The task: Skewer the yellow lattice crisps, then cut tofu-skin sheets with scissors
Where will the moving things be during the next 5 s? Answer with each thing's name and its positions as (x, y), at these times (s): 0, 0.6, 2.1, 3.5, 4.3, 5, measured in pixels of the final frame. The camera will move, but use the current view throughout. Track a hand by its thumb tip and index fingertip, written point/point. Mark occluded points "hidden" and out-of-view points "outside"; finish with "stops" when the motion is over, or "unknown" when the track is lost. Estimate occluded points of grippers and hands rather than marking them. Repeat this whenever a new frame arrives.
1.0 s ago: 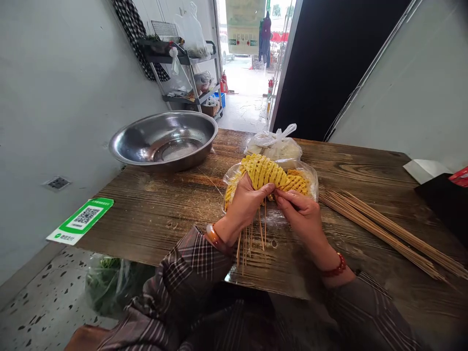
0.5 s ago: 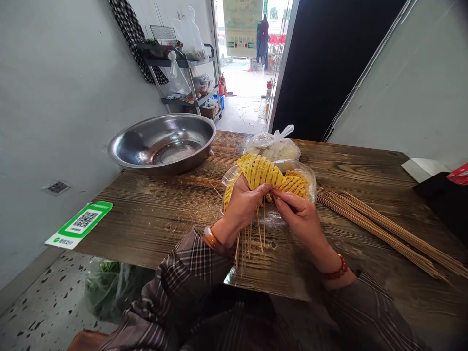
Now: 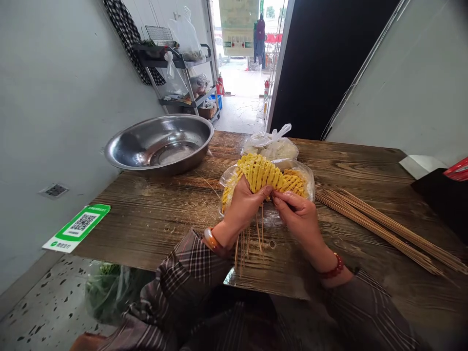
left hand: (274, 186)/(265, 173) (279, 189)/(270, 177) (271, 181)/(263, 171) (264, 178)/(257, 169) (262, 176)/(256, 167) (260, 174)/(254, 167)

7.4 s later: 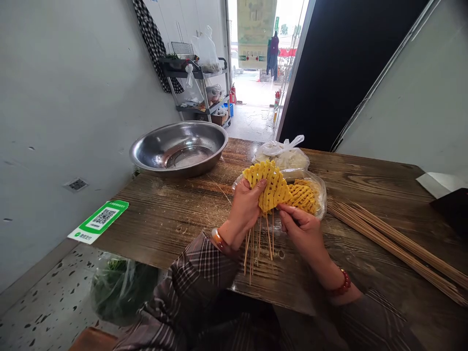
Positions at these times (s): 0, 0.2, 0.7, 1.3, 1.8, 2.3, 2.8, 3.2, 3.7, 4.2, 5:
yellow lattice crisp: (268, 183) (268, 183) (270, 184) (274, 187) (270, 188) (268, 187) (270, 187) (271, 187) (295, 181) (266, 195) (264, 185)
bamboo skewer: (279, 207) (280, 206) (281, 207) (285, 208) (280, 209) (277, 209) (281, 208) (282, 207) (304, 198) (284, 209) (276, 225)
left hand: (273, 180)/(268, 173) (273, 180)/(267, 173) (275, 181)/(269, 174) (281, 185)/(275, 178) (269, 178)/(264, 173) (268, 177)/(265, 172) (271, 179)/(269, 174) (273, 179)/(270, 175) (256, 173)/(251, 160) (242, 174)/(245, 176) (253, 173)/(249, 167)
right hand: (280, 213)/(274, 207) (280, 214)/(274, 206) (281, 212)/(274, 208) (282, 209)/(279, 214) (278, 212)/(274, 210) (277, 214)/(271, 212) (279, 212)/(274, 214) (281, 211)/(276, 213) (302, 199)/(297, 198) (284, 211)/(279, 214) (275, 203)/(270, 202)

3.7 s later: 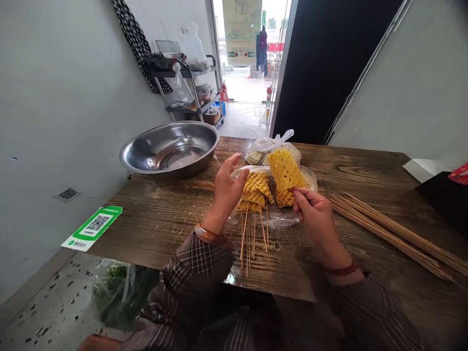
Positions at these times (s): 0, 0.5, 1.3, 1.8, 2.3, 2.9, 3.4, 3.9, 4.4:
yellow lattice crisp: (286, 175) (258, 190) (258, 182) (266, 180) stops
bamboo skewer: (294, 191) (276, 202) (270, 219) stops
bamboo skewer: hidden hidden hidden hidden hidden hidden hidden (335, 189) (315, 175)
left hand: (247, 170)/(242, 157) (235, 172)/(237, 174) (245, 170)/(241, 165) (250, 171)/(248, 165) unknown
right hand: (293, 192)/(288, 191) (276, 205)/(272, 208) (268, 198)/(264, 197) (276, 198)/(271, 187) (324, 185)/(316, 180) (372, 209)/(363, 200) (339, 196)/(338, 192) (336, 192)/(335, 194) (317, 180)/(313, 176)

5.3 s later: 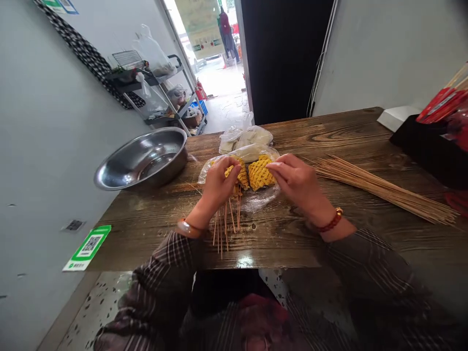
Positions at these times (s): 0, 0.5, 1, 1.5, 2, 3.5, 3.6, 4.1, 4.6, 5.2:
yellow lattice crisp: (260, 173) (266, 171) (262, 172) (254, 171) (240, 165) (225, 173) (224, 172) (224, 171) (228, 170) (229, 170)
bamboo skewer: (267, 166) (275, 156) (273, 157) (278, 157) (270, 163) (245, 188) (246, 188) stops
left hand: (240, 166)/(239, 170) (257, 174)/(261, 163) (254, 173)/(254, 167) (251, 161)/(247, 159) (242, 167)/(241, 158) (225, 170)/(225, 161) (225, 170)/(225, 162) (231, 175)/(228, 161) (239, 181)/(230, 161) (240, 181)/(230, 160)
right hand: (272, 170)/(266, 170) (280, 160)/(275, 161) (279, 161)/(274, 162) (282, 159)/(277, 159) (270, 167)/(268, 167) (254, 194)/(243, 191) stops

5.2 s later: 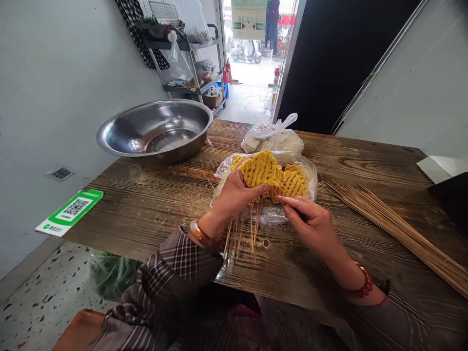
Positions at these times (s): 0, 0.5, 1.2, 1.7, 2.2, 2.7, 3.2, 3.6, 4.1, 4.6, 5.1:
yellow lattice crisp: (261, 173) (263, 173) (260, 174) (261, 175) (262, 174) (268, 177) (265, 179) (264, 180) (270, 181) (270, 183) (263, 180)
left hand: (272, 189)/(263, 160) (273, 191)/(265, 161) (274, 188)/(268, 167) (275, 189)/(269, 167) (276, 190)/(269, 167) (279, 193)/(271, 166) (274, 186)/(274, 174) (276, 188)/(276, 176) (278, 189)/(277, 178) (277, 189)/(278, 179) (269, 180)/(269, 170)
right hand: (285, 208)/(274, 200) (285, 207)/(274, 200) (285, 207)/(275, 198) (285, 208)/(275, 199) (285, 207)/(275, 199) (285, 206)/(275, 200) (285, 206)/(276, 201) (285, 206)/(276, 201) (284, 205)/(280, 208) (284, 205)/(283, 211) (281, 209)/(277, 206)

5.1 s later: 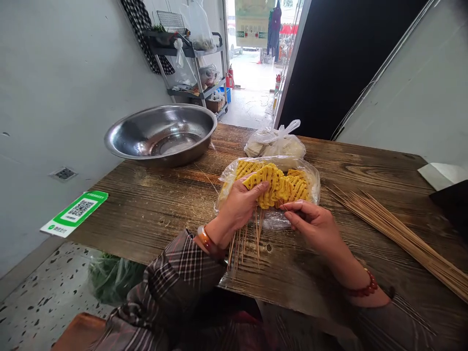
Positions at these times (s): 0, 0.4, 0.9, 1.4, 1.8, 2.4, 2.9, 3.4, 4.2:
yellow lattice crisp: (268, 184) (270, 185) (272, 186) (274, 186) (275, 187) (267, 181) (273, 186) (273, 183) (252, 183)
bamboo skewer: (280, 207) (284, 205) (284, 204) (286, 205) (286, 205) (282, 204) (284, 204) (292, 199) (274, 198)
left hand: (274, 184)/(274, 174) (275, 186)/(277, 177) (278, 187)/(279, 178) (279, 188)/(280, 177) (281, 189)/(283, 178) (271, 178)/(271, 170) (278, 184)/(281, 177) (258, 169)/(258, 160) (236, 174)/(236, 156)
right hand: (285, 214)/(281, 210) (289, 209)/(283, 207) (288, 209)/(282, 208) (288, 208)/(283, 209) (287, 206)/(286, 213) (288, 209)/(281, 207) (286, 209)/(281, 210) (294, 206)/(289, 200) (270, 203)/(271, 199)

